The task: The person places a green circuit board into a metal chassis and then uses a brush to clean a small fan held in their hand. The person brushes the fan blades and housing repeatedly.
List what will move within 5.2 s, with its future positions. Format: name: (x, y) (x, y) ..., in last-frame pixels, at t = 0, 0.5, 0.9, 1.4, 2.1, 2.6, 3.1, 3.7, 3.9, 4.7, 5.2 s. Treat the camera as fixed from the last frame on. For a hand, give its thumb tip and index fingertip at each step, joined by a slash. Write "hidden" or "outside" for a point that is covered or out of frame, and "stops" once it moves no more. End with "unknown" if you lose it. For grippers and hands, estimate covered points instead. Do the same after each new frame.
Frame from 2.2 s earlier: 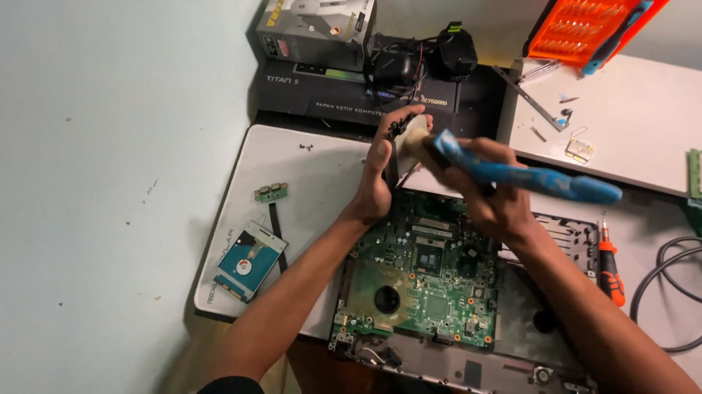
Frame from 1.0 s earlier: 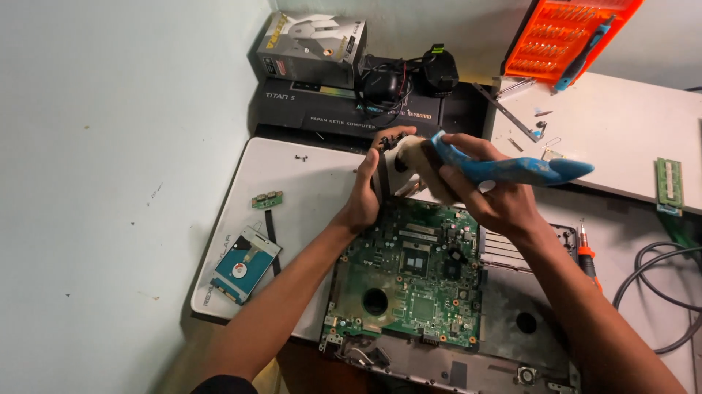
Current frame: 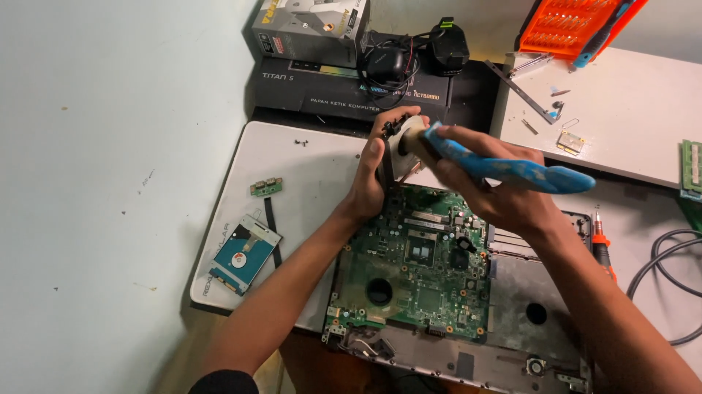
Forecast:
blue-handled paintbrush: (494, 167) (491, 181) (471, 191) (497, 174) (509, 155) (512, 158) (501, 183) (491, 191) (505, 172) (486, 195) (501, 189)
left hand: (373, 141)/(415, 109) (371, 140)/(419, 113) (368, 138)/(417, 112) (374, 143)/(419, 115) (381, 147)/(414, 116) (388, 156)/(413, 119) (373, 156)/(405, 112) (376, 153)/(404, 112) (379, 155)/(407, 116) (377, 158)/(410, 119) (370, 160)/(403, 121)
right hand: (441, 169)/(436, 143) (446, 167)/(441, 135) (436, 172)/(429, 155) (441, 171)/(432, 147) (448, 172)/(443, 137) (451, 161)/(458, 121) (435, 177)/(445, 132) (440, 174)/(443, 136) (445, 172)/(444, 135) (441, 174)/(437, 144) (442, 184)/(440, 156)

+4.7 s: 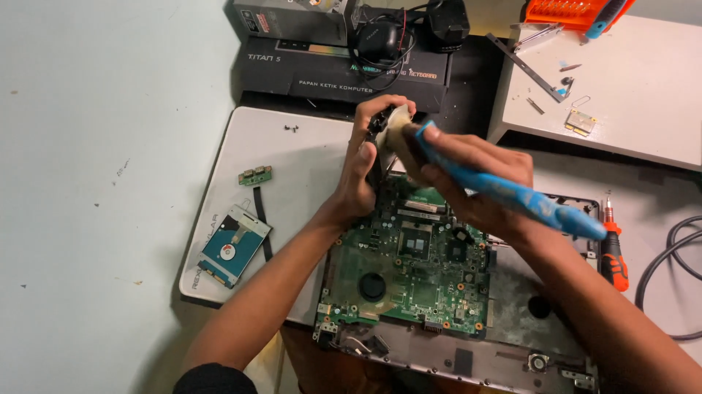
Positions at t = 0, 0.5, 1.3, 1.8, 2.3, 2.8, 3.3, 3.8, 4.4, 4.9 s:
blue-handled paintbrush: (485, 184) (501, 177) (514, 157) (488, 189) (499, 177) (503, 167) (469, 198) (504, 168) (486, 188) (502, 163)
left hand: (364, 144)/(402, 101) (354, 147)/(394, 103) (367, 149)/(402, 107) (367, 145)/(402, 106) (361, 147)/(397, 108) (360, 147)/(394, 106) (354, 143)/(387, 104) (363, 147)/(398, 109) (365, 146)/(399, 110) (370, 148)/(403, 112)
right hand: (436, 162)/(431, 129) (437, 172)/(434, 142) (445, 167)/(439, 126) (433, 169)/(430, 132) (438, 175)/(437, 140) (440, 162)/(440, 122) (418, 175)/(417, 147) (437, 170)/(435, 134) (428, 175)/(427, 142) (438, 167)/(432, 129)

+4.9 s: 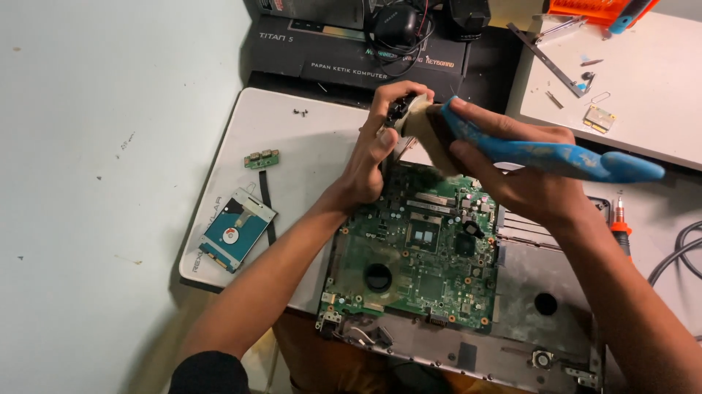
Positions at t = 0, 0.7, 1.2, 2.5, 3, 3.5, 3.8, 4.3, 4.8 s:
blue-handled paintbrush: (521, 153) (523, 160) (491, 185) (530, 161) (492, 190) (517, 162) (546, 144) (535, 152) (498, 183)
right hand: (453, 155)/(451, 115) (449, 162)/(446, 129) (440, 160)/(441, 127) (452, 160)/(451, 127) (433, 167)/(434, 138) (461, 149)/(462, 118) (499, 128)/(511, 83) (464, 152)/(462, 109) (444, 165)/(443, 130)

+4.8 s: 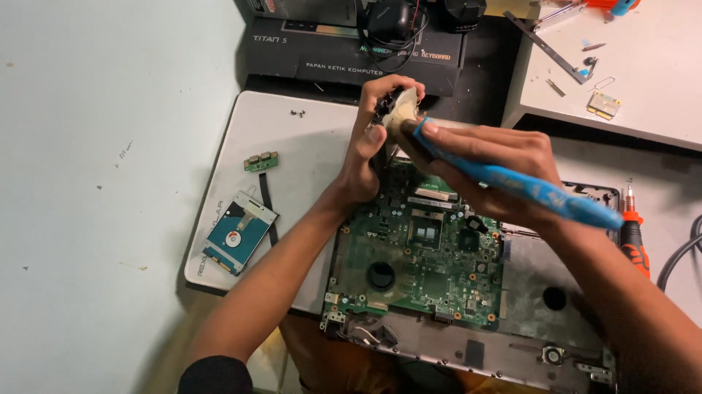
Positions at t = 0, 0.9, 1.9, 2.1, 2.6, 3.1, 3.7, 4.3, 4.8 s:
blue-handled paintbrush: (497, 177) (527, 136) (520, 150) (477, 179) (521, 150) (524, 144) (503, 166) (489, 178) (510, 152)
laptop cooling fan with heatsink: (396, 118) (398, 123) (399, 123) (396, 115) (409, 125) (401, 126) (401, 122) (398, 121) (403, 125)
left hand: (381, 126)/(410, 89) (388, 142)/(415, 93) (383, 141)/(408, 92) (379, 132)/(406, 85) (390, 137)/(416, 94) (383, 127)/(416, 86) (380, 122)/(409, 88) (375, 123)/(406, 87) (385, 125)/(416, 87)
right hand: (442, 161)/(438, 126) (462, 146)/(456, 102) (451, 160)/(442, 123) (436, 157)/(436, 118) (451, 160)/(444, 122) (458, 143)/(453, 103) (440, 160)/(433, 131) (435, 165)/(423, 141) (452, 157)/(442, 125)

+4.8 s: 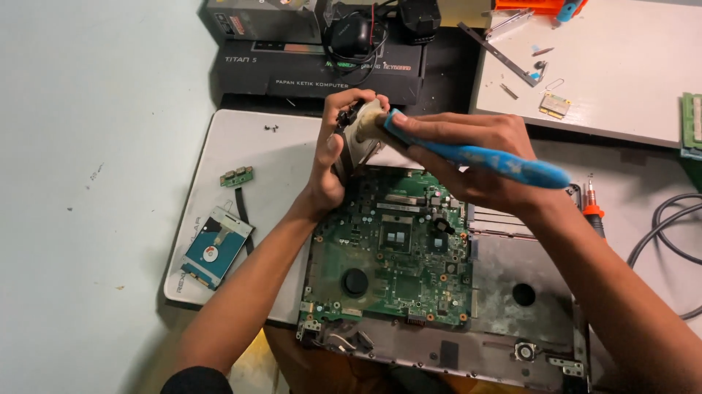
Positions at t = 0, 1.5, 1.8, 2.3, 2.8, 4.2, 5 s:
blue-handled paintbrush: (458, 154) (457, 160) (445, 175) (445, 169) (539, 113) (455, 184) (429, 192)
left hand: (337, 136)/(369, 99) (330, 134)/(364, 100) (328, 134)/(362, 99) (334, 136)/(368, 100) (325, 124)/(361, 97) stops
right hand: (407, 162)/(393, 133) (402, 165)/(388, 137) (397, 173)/(377, 152) (405, 161)/(389, 139) (501, 91)/(506, 44) (403, 167)/(391, 141) (391, 175)/(375, 151)

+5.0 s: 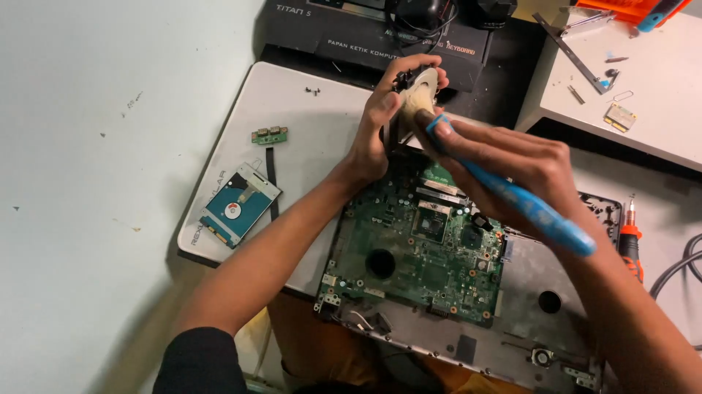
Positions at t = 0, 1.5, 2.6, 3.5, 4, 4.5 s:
blue-handled paintbrush: (490, 182) (505, 177) (516, 166) (496, 182) (508, 177) (536, 166)
laptop cooling fan with heatsink: (412, 102) (422, 106) (420, 106) (420, 104) (422, 104) (428, 110)
left hand: (396, 96)/(436, 61) (404, 97)/(451, 68) (401, 94)/(440, 64) (408, 101)/(449, 64) (402, 103)/(443, 65) (410, 110)/(451, 69)
right hand: (449, 158)/(443, 129) (464, 149)/(459, 122) (461, 151)/(445, 138) (459, 147)/(455, 121) (464, 156)/(453, 130) (468, 153)/(462, 127)

